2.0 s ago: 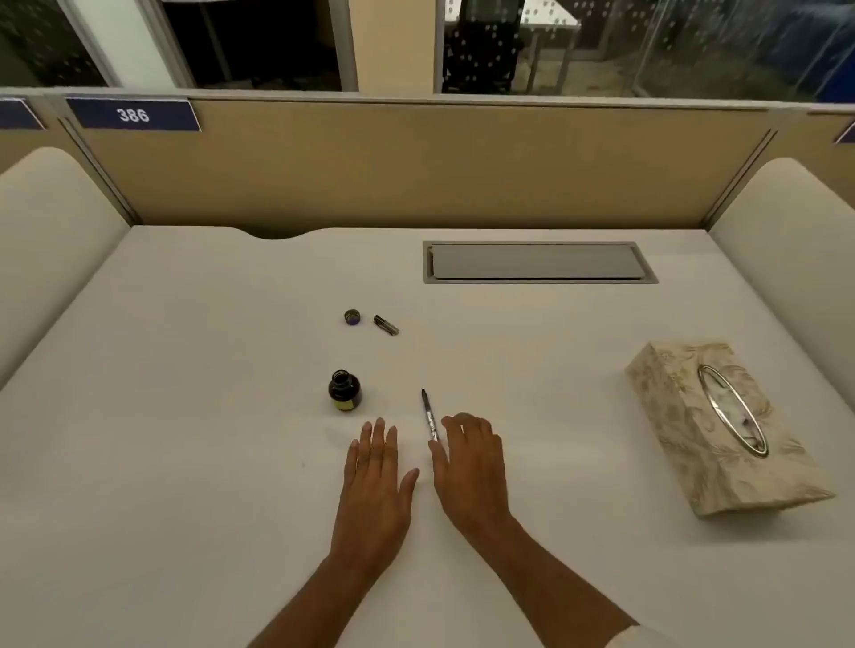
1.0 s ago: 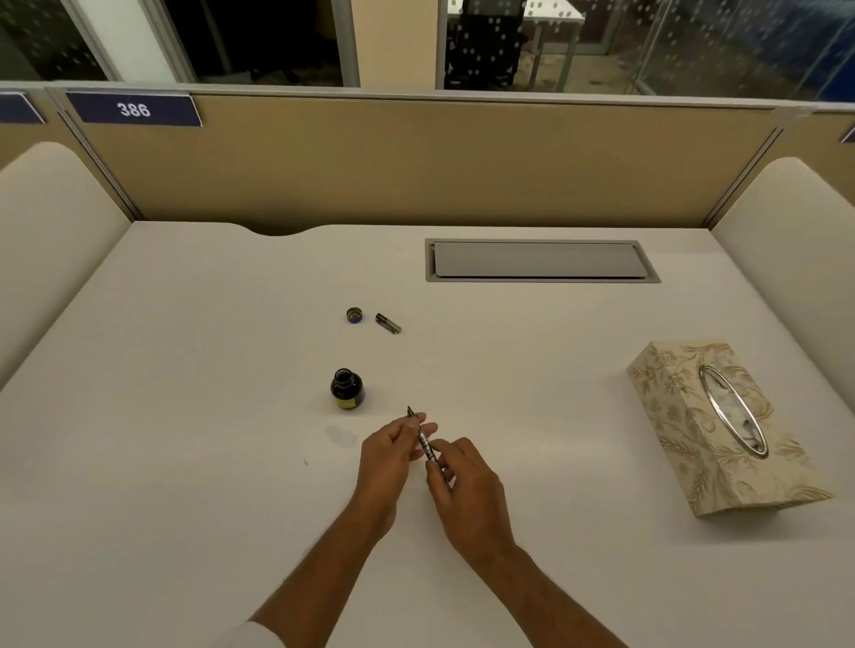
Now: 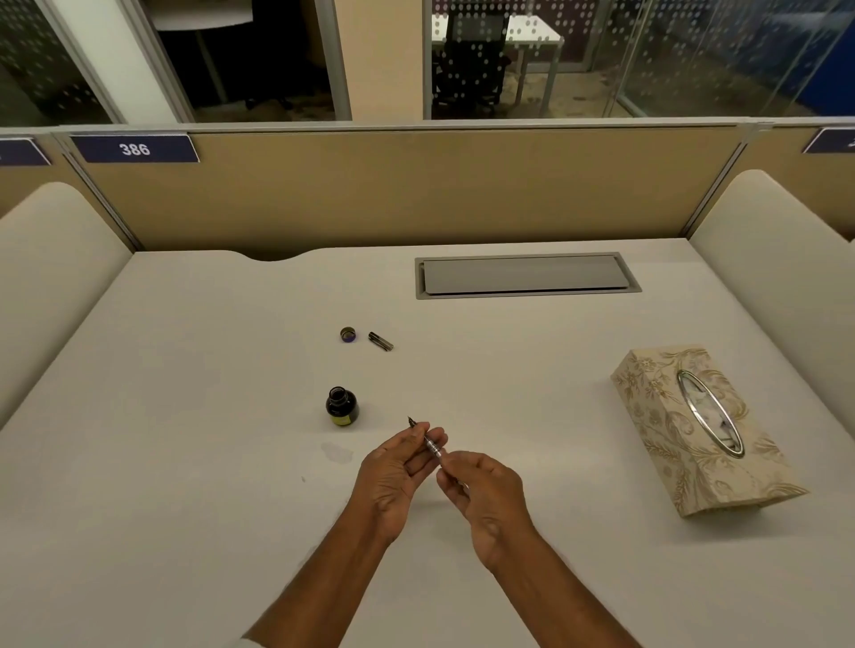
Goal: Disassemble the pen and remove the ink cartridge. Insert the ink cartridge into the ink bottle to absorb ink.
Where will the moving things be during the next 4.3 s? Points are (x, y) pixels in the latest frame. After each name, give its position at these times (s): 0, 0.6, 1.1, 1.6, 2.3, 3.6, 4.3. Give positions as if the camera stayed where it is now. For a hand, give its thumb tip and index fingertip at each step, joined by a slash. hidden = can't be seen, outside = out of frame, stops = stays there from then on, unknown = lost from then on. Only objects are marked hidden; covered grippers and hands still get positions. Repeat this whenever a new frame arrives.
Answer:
pen nib section with red-ended ink cartridge: (425, 437) (437, 444) (442, 445) (442, 444) (438, 443) (408, 458) (400, 455)
silver pen barrel: (448, 465) (462, 488) (460, 495) (461, 495) (460, 498) (463, 447) (464, 449)
left hand: (423, 432)/(431, 428) (436, 436)/(443, 434) (442, 438)/(449, 435) (441, 434)/(448, 433) (438, 432)/(443, 431) (402, 436)/(404, 435) (392, 433)/(396, 432)
right hand: (443, 457)/(441, 458) (450, 468)/(446, 468) (454, 472)/(447, 478) (452, 470)/(446, 481) (448, 481)/(446, 481) (462, 456)/(461, 451) (453, 438)/(462, 430)

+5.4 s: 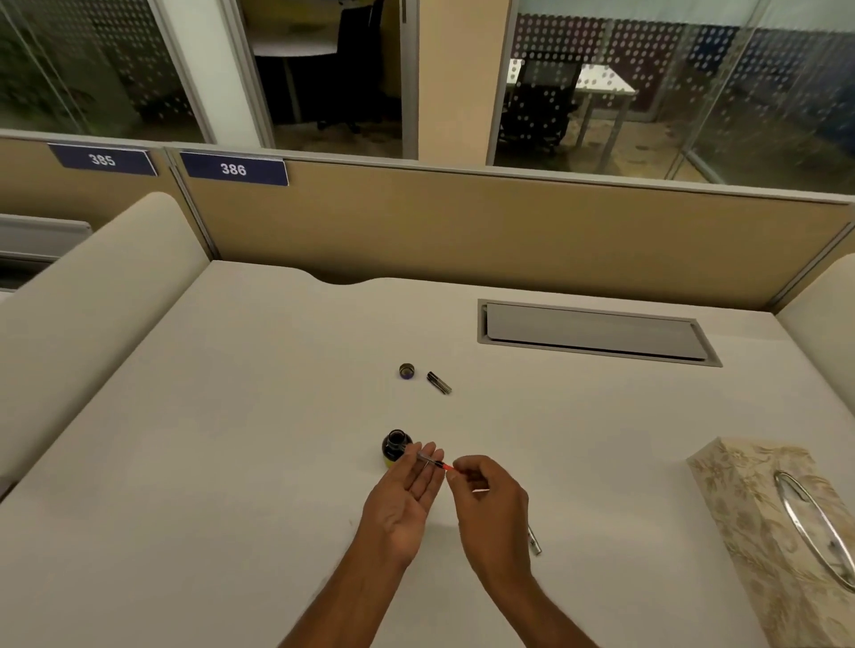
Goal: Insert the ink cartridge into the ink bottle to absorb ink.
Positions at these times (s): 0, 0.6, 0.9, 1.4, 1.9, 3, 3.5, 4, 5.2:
pen nib section with red-ended ink cartridge: (430, 461) (412, 443) (410, 441) (402, 437) (399, 434) (397, 433) (398, 433) (400, 434) (407, 432)
left hand: (417, 448)/(429, 448) (408, 443)/(424, 439) (407, 443)/(422, 437) (405, 438)/(415, 433) (403, 437)/(418, 432) stops
right hand: (452, 469)/(449, 470) (429, 456)/(420, 445) (427, 452)/(419, 440) (423, 439)/(411, 431) (418, 431)/(409, 430) (408, 426)/(409, 432) (410, 425)/(413, 434) stops

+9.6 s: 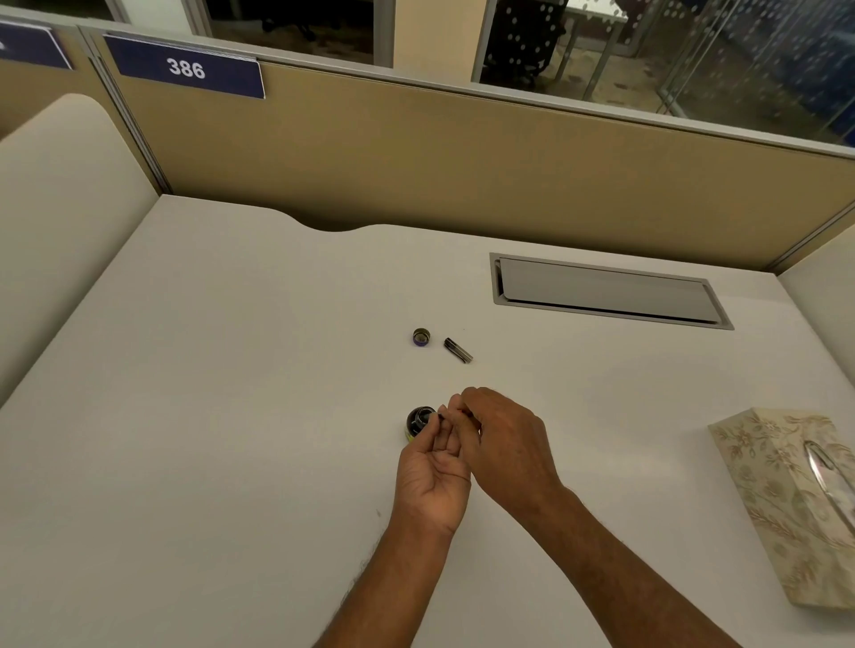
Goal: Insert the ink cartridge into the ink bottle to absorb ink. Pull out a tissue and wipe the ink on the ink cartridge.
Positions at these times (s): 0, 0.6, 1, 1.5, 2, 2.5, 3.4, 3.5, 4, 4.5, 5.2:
pen nib section with red-ended ink cartridge: (442, 415) (444, 417) (446, 418) (450, 423) (459, 430) (464, 448) (458, 460) (461, 462) (529, 477) (683, 528) (755, 525)
left hand: (443, 416)/(459, 405) (448, 416)/(467, 406) (450, 418)/(470, 407) (457, 422)/(478, 417) (464, 428)/(475, 426) (465, 446)/(471, 440) (465, 460)/(466, 451) (465, 462)/(468, 455) (528, 473)/(533, 461) (693, 514)/(681, 501) (767, 510)/(758, 505)
right hand: (458, 406)/(462, 424) (462, 408)/(469, 429) (463, 409)/(468, 427) (468, 416)/(477, 436) (476, 428)/(480, 446) (482, 468)/(484, 485) (463, 500)/(467, 523) (465, 504)/(468, 525) (533, 522)/(532, 538) (827, 555)/(831, 584) outside

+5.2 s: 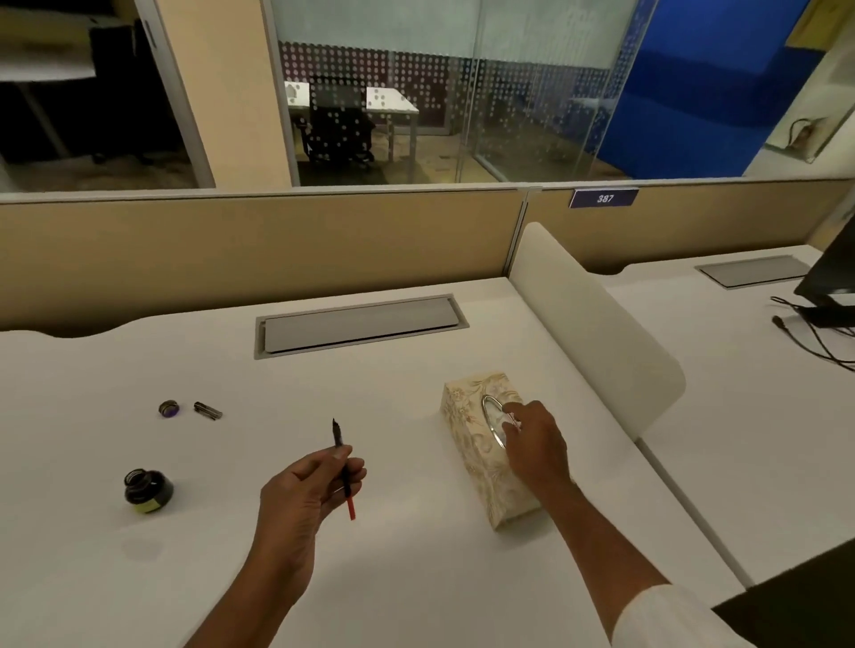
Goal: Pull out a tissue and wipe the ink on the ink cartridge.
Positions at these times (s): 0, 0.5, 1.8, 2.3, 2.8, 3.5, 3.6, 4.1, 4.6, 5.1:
pen nib section with red-ended ink cartridge: (343, 469) (434, 470) (484, 435) (485, 414) (494, 445) (457, 477) (451, 479) (428, 498) (407, 512) (403, 515)
crumpled white tissue: (509, 420) (499, 423) (501, 424) (505, 409) (508, 407) (473, 421) (465, 422) (438, 434) (417, 440) (412, 443)
left hand: (345, 454)/(352, 453) (430, 458)/(438, 454) (483, 418)/(485, 418) (487, 421)/(494, 417) (493, 428)/(501, 426) (458, 458)/(469, 462) (451, 461)/(463, 465) (427, 471)/(445, 475) (407, 479)/(425, 484) (398, 490)/(413, 489)
right hand: (510, 426)/(505, 411) (506, 419)/(496, 406) (509, 417)/(503, 417) (519, 401)/(514, 397) (509, 404)/(496, 395) (482, 426)/(451, 401) (471, 432)/(442, 405) (443, 426)/(406, 419) (431, 428)/(394, 434) (423, 435)/(405, 430)

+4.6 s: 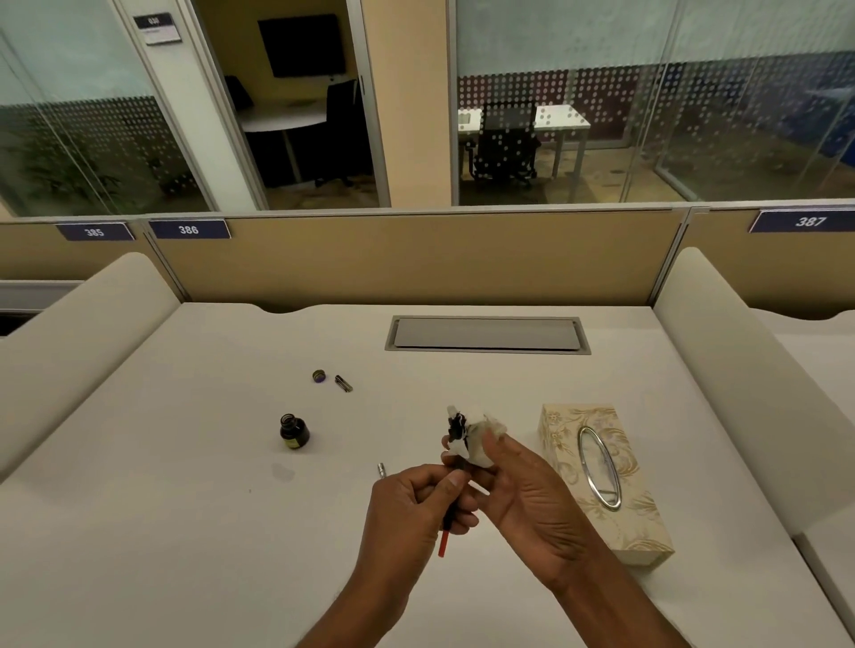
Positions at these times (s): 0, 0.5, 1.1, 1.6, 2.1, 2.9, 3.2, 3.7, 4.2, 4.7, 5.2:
pen nib section with red-ended ink cartridge: (452, 497) (446, 498) (444, 502) (445, 501) (448, 502) (461, 503) (461, 519) (450, 489) (446, 480) (437, 486) (439, 492)
crumpled white tissue: (474, 438) (468, 439) (468, 442) (465, 440) (477, 439) (482, 445) (476, 455) (456, 455) (453, 453) (447, 458) (453, 448)
left hand: (458, 469)/(473, 480) (446, 475)/(461, 479) (443, 483)/(459, 486) (442, 482)/(460, 487) (447, 482)/(469, 482) (459, 484)/(478, 490) (464, 486)/(482, 494) (452, 484)/(470, 481) (449, 487)/(472, 474) (445, 490)/(463, 473) (439, 497)/(449, 494)
right hand: (487, 430)/(456, 428) (479, 434)/(465, 427) (476, 439)/(464, 434) (474, 437)/(461, 429) (485, 439)/(469, 431) (490, 434)/(468, 436) (475, 449)/(454, 443) (467, 448)/(453, 446) (461, 445)/(455, 448) (456, 449)/(451, 454) (462, 441)/(453, 449)

